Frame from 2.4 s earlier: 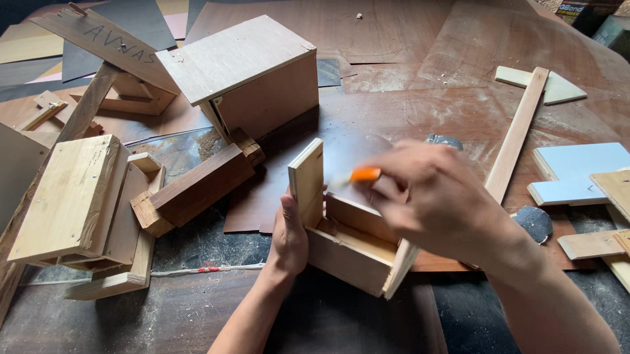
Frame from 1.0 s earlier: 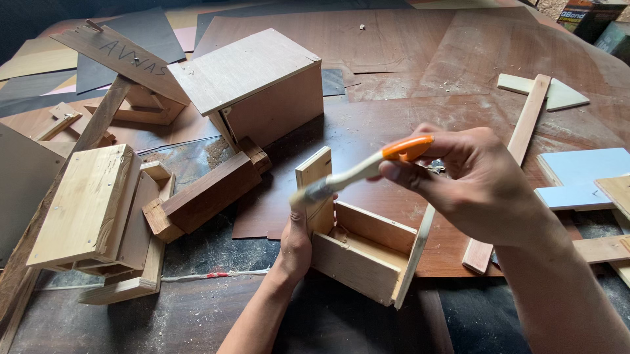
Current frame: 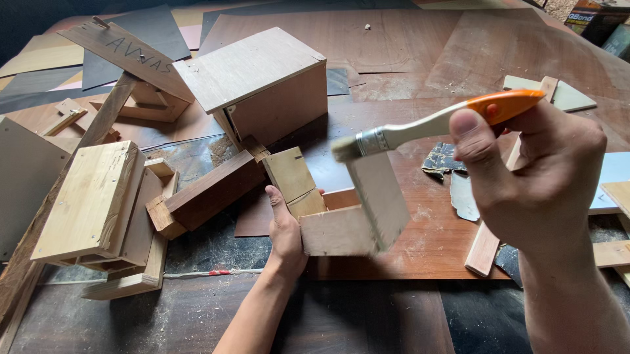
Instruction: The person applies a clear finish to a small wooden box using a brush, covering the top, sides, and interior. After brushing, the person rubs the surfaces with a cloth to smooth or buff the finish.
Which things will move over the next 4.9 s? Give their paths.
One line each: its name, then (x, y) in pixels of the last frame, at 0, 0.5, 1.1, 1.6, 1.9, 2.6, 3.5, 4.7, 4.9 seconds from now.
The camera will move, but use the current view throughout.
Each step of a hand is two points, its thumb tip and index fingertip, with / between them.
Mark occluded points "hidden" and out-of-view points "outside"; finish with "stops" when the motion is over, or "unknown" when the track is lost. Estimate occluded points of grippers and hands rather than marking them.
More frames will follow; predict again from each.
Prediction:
small open wooden box: (337, 211) (336, 208) (328, 201) (325, 197) (312, 186) (307, 187) (305, 180) (333, 190) (331, 187)
orange-tipped paintbrush: (438, 123) (460, 105) (439, 128) (446, 122) (421, 177) (424, 168) (464, 125) (384, 194) (406, 156)
left hand: (268, 187)/(317, 187) (268, 191)/(317, 191) (263, 193)/(299, 181) (261, 194)/(297, 181) (258, 195)/(294, 180) (257, 199)/(290, 180) (251, 203)/(285, 181) (292, 194)/(296, 189) (289, 195)/(294, 189)
right hand: (465, 119)/(461, 121) (474, 107)/(470, 122) (470, 128)/(457, 138) (459, 136)/(453, 144) (462, 158)/(445, 160) (449, 171)/(441, 177) (465, 139)/(467, 150) (398, 185)/(401, 190) (406, 164)/(416, 172)

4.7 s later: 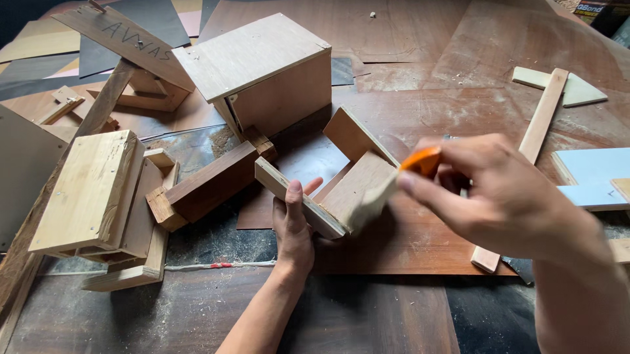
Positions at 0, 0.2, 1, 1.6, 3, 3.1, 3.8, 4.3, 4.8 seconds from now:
small open wooden box: (337, 182) (334, 179) (340, 183) (344, 184) (298, 168) (299, 169) (330, 181) (338, 184) (342, 188)
orange-tipped paintbrush: (392, 187) (415, 148) (374, 204) (402, 145) (430, 164) (424, 187) (438, 175) (451, 156) (465, 130)
left hand: (295, 185)/(299, 181) (292, 186)/(297, 181) (297, 190)/(302, 187) (303, 194)/(308, 188) (331, 211)/(318, 192) (319, 192)/(321, 185) (326, 205)/(339, 186) (332, 211)/(348, 196) (339, 215)/(356, 207)
right hand: (408, 178)/(410, 183) (415, 156)/(425, 164) (401, 178)/(395, 186) (409, 155)/(414, 160) (440, 181)/(430, 159) (445, 178)/(429, 166) (478, 128)/(468, 130) (473, 130)/(462, 126) (479, 126)/(473, 123)

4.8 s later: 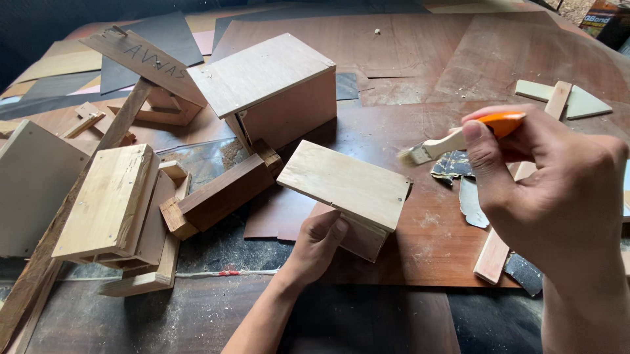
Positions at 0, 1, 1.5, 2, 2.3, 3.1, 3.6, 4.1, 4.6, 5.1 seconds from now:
small open wooden box: (345, 197) (341, 199) (348, 200) (348, 199) (349, 202) (356, 206) (361, 206) (362, 210) stops
orange-tipped paintbrush: (455, 141) (417, 182) (430, 147) (415, 155) (403, 173) (395, 183) (412, 142) (380, 181) (388, 155) (374, 177)
left hand: (341, 222)/(358, 214) (344, 227)/(351, 243) (346, 225)/(351, 239) (343, 229)/(357, 234) (346, 231)/(357, 240) (349, 238)/(359, 228) (356, 235)/(359, 251) (356, 239)/(369, 244) (358, 239)/(369, 250) (365, 243)/(373, 253)
right hand: (467, 137)/(463, 134) (441, 160)/(433, 151) (440, 157)/(434, 156) (431, 155)/(425, 141) (417, 165)/(411, 152) (419, 173)/(407, 160) (421, 163)/(411, 151) (404, 176)/(391, 164) (401, 167)/(395, 151) (399, 182)/(384, 171)

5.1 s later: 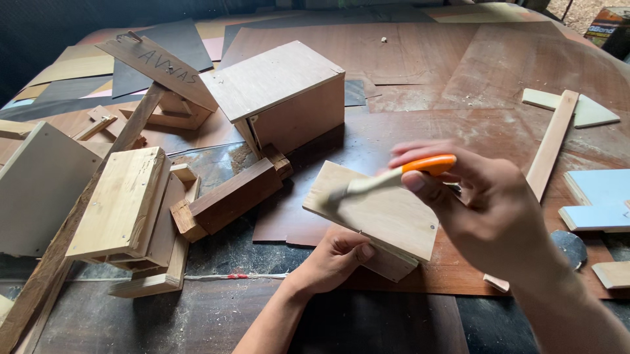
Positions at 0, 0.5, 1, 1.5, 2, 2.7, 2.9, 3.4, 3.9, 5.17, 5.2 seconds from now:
small open wooden box: (373, 216) (374, 215) (372, 216) (375, 217) (377, 220) (372, 218) (370, 211) (351, 208) (350, 202) (375, 221) (377, 221)
orange-tipped paintbrush: (386, 180) (389, 166) (382, 176) (411, 167) (436, 177) (454, 186) (491, 133) (453, 202) (432, 225) (418, 199) (422, 195)
left hand: (373, 246)/(380, 257) (372, 248)/(382, 256) (368, 244)/(385, 253) (373, 246)/(366, 264) (370, 245)/(379, 263) (376, 272)/(385, 256) (370, 254)/(382, 250) (325, 214)/(340, 193) (343, 217)/(341, 183) (339, 227)/(345, 251) (338, 226)/(345, 251)
right hand: (412, 186)/(396, 175) (411, 180)/(401, 164) (397, 196)/(387, 188) (430, 171)/(435, 179) (448, 174)/(451, 191) (481, 154)/(480, 170) (511, 131)/(514, 141) (480, 215)/(458, 182) (459, 234)/(438, 206) (435, 163)/(429, 176) (433, 165)/(429, 183)

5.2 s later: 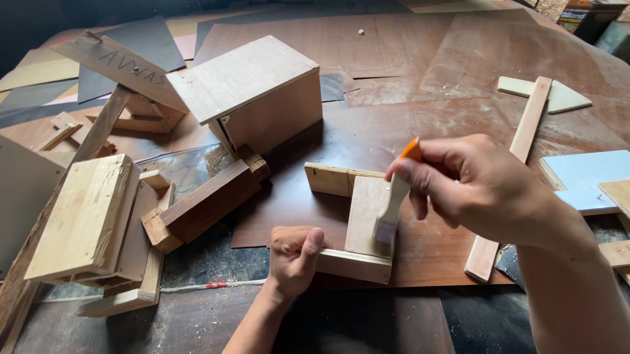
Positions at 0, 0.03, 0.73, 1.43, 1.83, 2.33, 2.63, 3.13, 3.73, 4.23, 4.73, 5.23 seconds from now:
small open wooden box: (356, 221) (358, 222) (351, 222) (343, 228) (344, 224) (349, 227) (345, 226) (352, 226) (354, 224) (344, 222) (335, 225) (334, 226)
orange-tipped paintbrush: (396, 199) (400, 194) (378, 195) (390, 199) (412, 255) (444, 255) (426, 228) (415, 223) (455, 203) (440, 224) (422, 262) (426, 250)
left hand: (319, 230)/(328, 254) (317, 229)/(328, 254) (300, 217)/(318, 244) (294, 220)/(309, 245) (291, 215)/(307, 241) (292, 217)/(311, 244) (286, 217)/(306, 236) (290, 225)/(312, 241) (313, 227)/(289, 215) (324, 249)/(303, 247) (282, 242)/(286, 245) (285, 244)/(288, 246)
right hand: (410, 161)/(406, 175) (409, 163)/(406, 182) (391, 159)/(395, 184) (423, 202)/(411, 194) (465, 223)/(443, 214) (506, 241)/(466, 237) (460, 246)/(441, 232) (442, 239)/(430, 223) (472, 206)/(464, 205) (461, 232)/(449, 216) (450, 270)/(437, 246) (457, 259)/(440, 238)

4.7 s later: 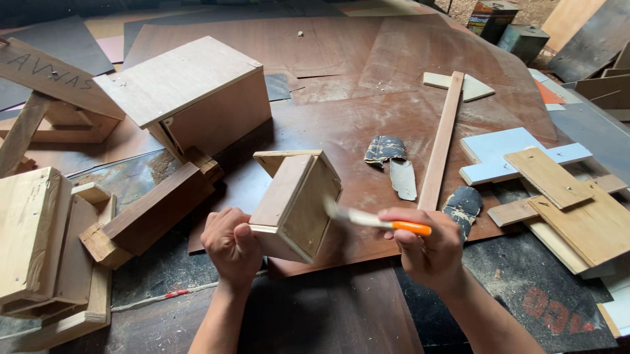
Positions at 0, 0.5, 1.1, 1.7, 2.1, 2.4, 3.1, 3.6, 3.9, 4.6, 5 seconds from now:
small open wooden box: (297, 205) (296, 205) (296, 203) (245, 175) (234, 161) (251, 164) (299, 164) (280, 180) (281, 192) (298, 188) (299, 188)
orange-tipped paintbrush: (377, 219) (379, 210) (370, 251) (396, 174) (334, 171) stops
small pale gray sandpaper piece: (403, 179) (403, 179) (403, 179) (403, 179) (403, 179) (397, 168) (303, 222) (294, 224) (297, 229) (306, 222) (294, 226)
left hand: (247, 225)/(250, 233) (250, 227)/(253, 234) (245, 223)/(250, 232) (166, 215)/(223, 192) (201, 195)/(241, 194) (203, 197)/(268, 186) (296, 212)/(305, 230) (272, 201)/(240, 176) (267, 206)/(234, 192) (282, 208)/(251, 187) (282, 206)/(249, 189)
right hand: (401, 229)/(389, 210) (406, 218)/(391, 205) (409, 239)/(382, 229) (419, 192)/(411, 170) (370, 198)/(395, 150) (397, 180)/(398, 173) (326, 253)/(310, 230) (323, 251)/(302, 234) (330, 247)/(307, 235) (318, 254)/(297, 220) (314, 270)/(306, 225)

